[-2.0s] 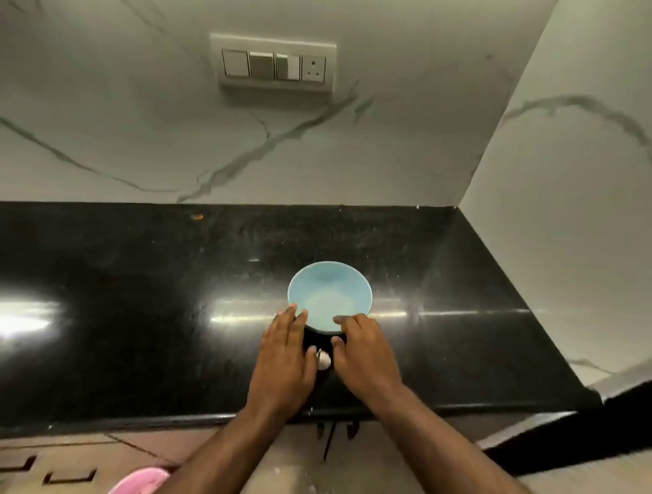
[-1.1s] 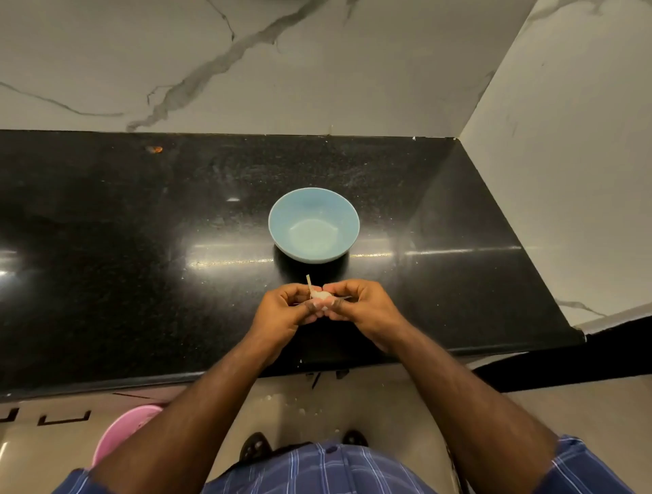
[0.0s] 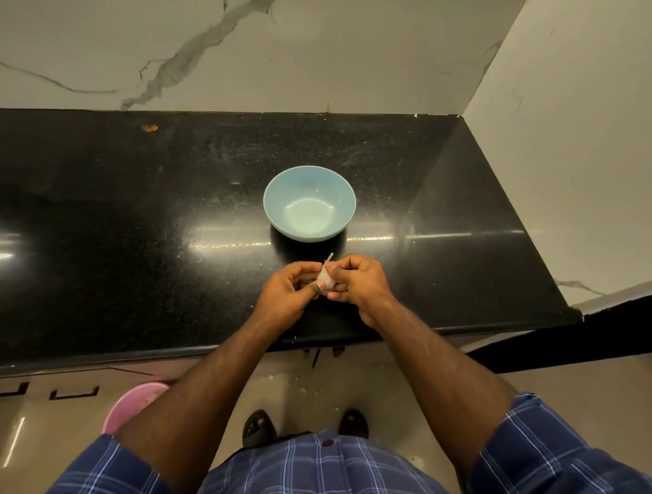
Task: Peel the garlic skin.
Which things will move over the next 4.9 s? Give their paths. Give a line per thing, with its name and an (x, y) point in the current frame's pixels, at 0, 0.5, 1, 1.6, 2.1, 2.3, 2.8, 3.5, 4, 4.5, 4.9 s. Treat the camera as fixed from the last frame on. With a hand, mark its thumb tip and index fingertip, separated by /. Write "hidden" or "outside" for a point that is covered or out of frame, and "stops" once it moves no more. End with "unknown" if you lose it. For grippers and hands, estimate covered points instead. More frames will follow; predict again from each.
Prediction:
small white garlic bulb with stem: (325, 279) (327, 287) (324, 279) (319, 275) (319, 276) (319, 276) (316, 277) stops
left hand: (323, 284)/(323, 266) (313, 283)/(321, 276) (324, 283)/(323, 270) (317, 284)/(319, 263) (314, 283)/(318, 266) (313, 284)/(317, 266) (313, 285)/(315, 271) (311, 283)/(312, 260) (309, 281)/(313, 265) (309, 278)/(313, 271) (303, 275)/(311, 270)
right hand: (329, 266)/(328, 272) (332, 271)/(328, 274) (338, 266)/(333, 267) (358, 264)/(358, 256) (370, 266)/(362, 258) (368, 258)/(367, 254) (316, 273)/(317, 270) (356, 271)/(345, 258) (358, 252)/(358, 243) (313, 280)/(316, 268) (331, 272)/(325, 264)

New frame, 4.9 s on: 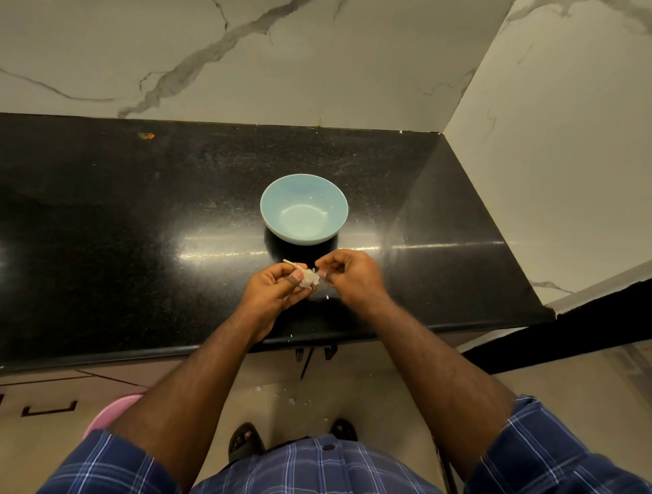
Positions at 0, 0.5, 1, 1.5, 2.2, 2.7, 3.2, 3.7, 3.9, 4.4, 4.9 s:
right hand: (325, 272)/(320, 265) (306, 280)/(306, 271) (338, 270)/(330, 259) (364, 266)/(345, 253) (311, 279)/(308, 272) (306, 280)/(306, 258) (326, 272)/(320, 258) (306, 274)/(307, 267) (308, 272)/(311, 271) (303, 267)/(306, 270) (319, 271)/(317, 271)

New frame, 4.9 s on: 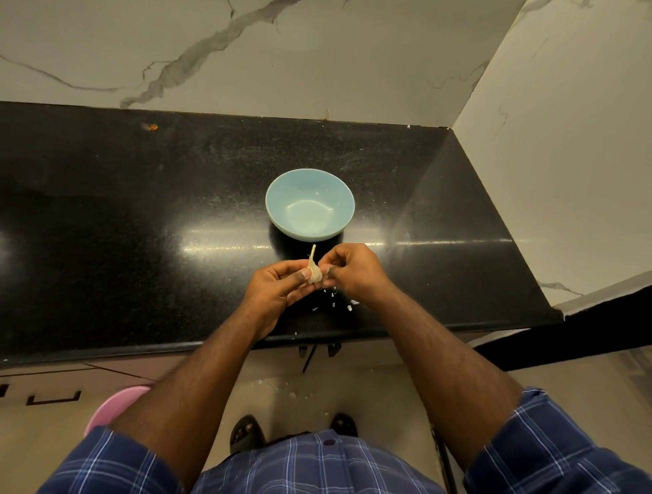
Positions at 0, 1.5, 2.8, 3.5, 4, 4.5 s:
small white garlic bulb with stem: (314, 273) (287, 277) (290, 274) (302, 278) (296, 275) (295, 278)
left hand: (307, 272)/(311, 265) (281, 275)/(284, 265) (284, 274)/(287, 264) (297, 279)/(299, 269) (292, 275)/(296, 267) (293, 279)/(294, 270)
right hand: (325, 269)/(322, 269) (343, 273)/(337, 260) (315, 262)/(314, 255) (308, 273)/(302, 271) (301, 267)/(301, 270) (307, 269)/(307, 274)

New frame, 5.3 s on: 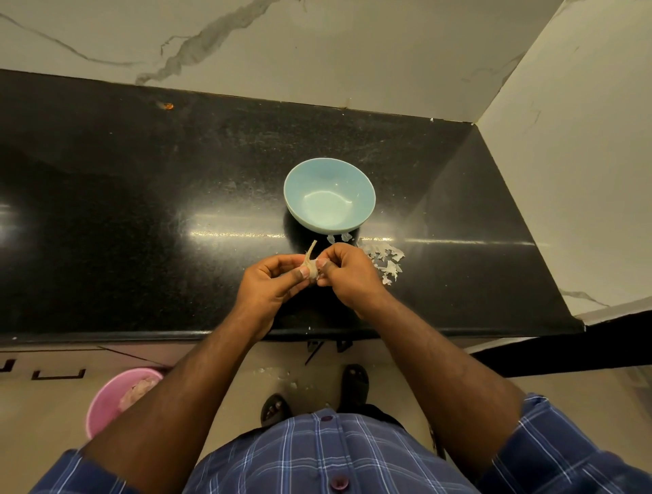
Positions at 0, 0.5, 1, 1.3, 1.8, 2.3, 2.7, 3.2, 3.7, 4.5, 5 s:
small white garlic bulb with stem: (310, 270) (307, 268) (312, 274) (310, 270) (310, 271) (307, 266) (298, 269) (296, 264) (287, 267) (282, 274) (279, 272)
left hand: (306, 271)/(306, 261) (302, 270)/(305, 260) (309, 276)/(310, 264) (305, 271)/(307, 260) (312, 278)/(312, 264) (307, 272)/(304, 259) (291, 268)/(300, 256) (307, 257)/(306, 254) (294, 258)/(296, 256) (292, 258)/(304, 262) (284, 272)/(293, 259)
right hand: (321, 260)/(315, 262) (309, 271)/(308, 263) (314, 264)/(314, 267) (318, 259)/(313, 262) (315, 262)/(318, 267) (324, 253)/(315, 258) (320, 262)/(317, 252) (315, 261)/(310, 258) (316, 272)/(315, 259) (302, 267)/(304, 267) (318, 263)/(313, 257)

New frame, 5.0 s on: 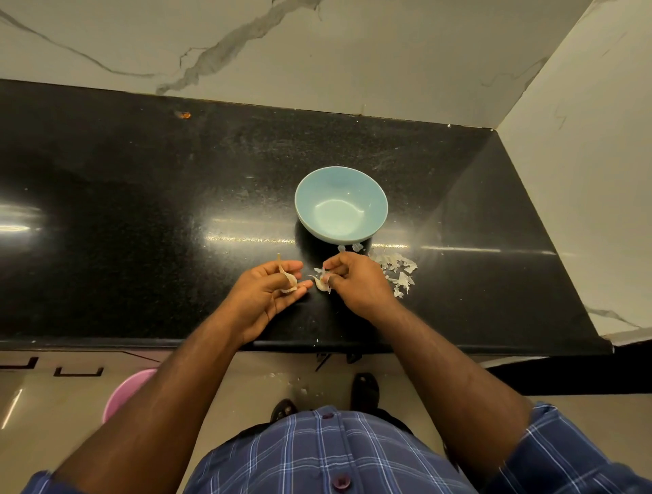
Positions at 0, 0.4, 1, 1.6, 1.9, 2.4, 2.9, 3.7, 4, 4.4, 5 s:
small white garlic bulb with stem: (288, 282) (290, 285) (289, 285) (293, 278) (303, 273) (309, 275) (303, 270) (307, 274) (298, 272) stops
left hand: (293, 283)/(302, 269) (297, 283)/(303, 272) (293, 284)/(296, 273) (294, 282)/(297, 265) (302, 281)/(302, 263) (311, 284)/(310, 269) (302, 273)/(301, 263) (304, 276)/(307, 267) (296, 274)/(297, 266) (297, 278)/(297, 269) (300, 279)/(301, 269)
right hand: (327, 274)/(323, 267) (330, 266)/(324, 271) (324, 276)/(319, 271) (329, 272)/(325, 268) (318, 262)/(315, 264) (312, 270)/(308, 268) (321, 273)/(316, 263) (316, 264)/(311, 264) (328, 267)/(323, 261) (316, 271)/(316, 265) (325, 278)/(323, 271)

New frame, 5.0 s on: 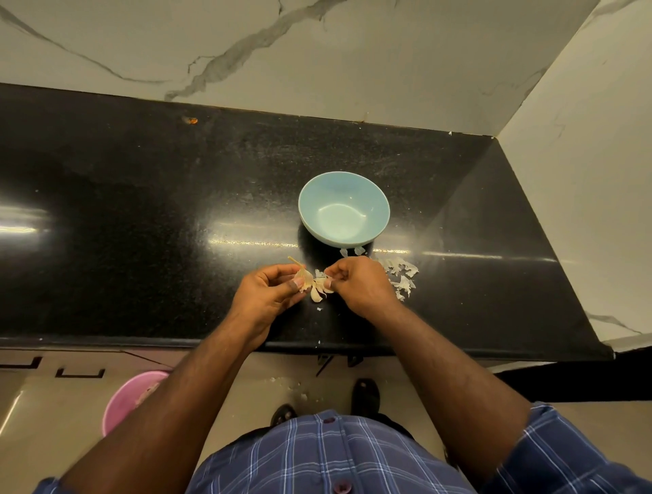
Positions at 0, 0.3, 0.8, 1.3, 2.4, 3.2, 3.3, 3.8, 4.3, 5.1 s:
left hand: (303, 281)/(304, 271) (306, 280)/(307, 274) (294, 277)/(296, 268) (299, 276)/(301, 269) (299, 277)/(303, 271) (290, 274)/(290, 262) (293, 275)/(291, 257) (295, 269)/(293, 255) (299, 270)/(297, 256) (292, 270)/(290, 258)
right hand: (327, 280)/(325, 274) (307, 276)/(307, 273) (326, 266)/(319, 263) (303, 271)/(304, 266) (314, 280)/(312, 276) (312, 269)/(309, 265) (304, 269)/(300, 265) (301, 274)/(304, 272) (311, 268)/(309, 271) (334, 273)/(327, 269)

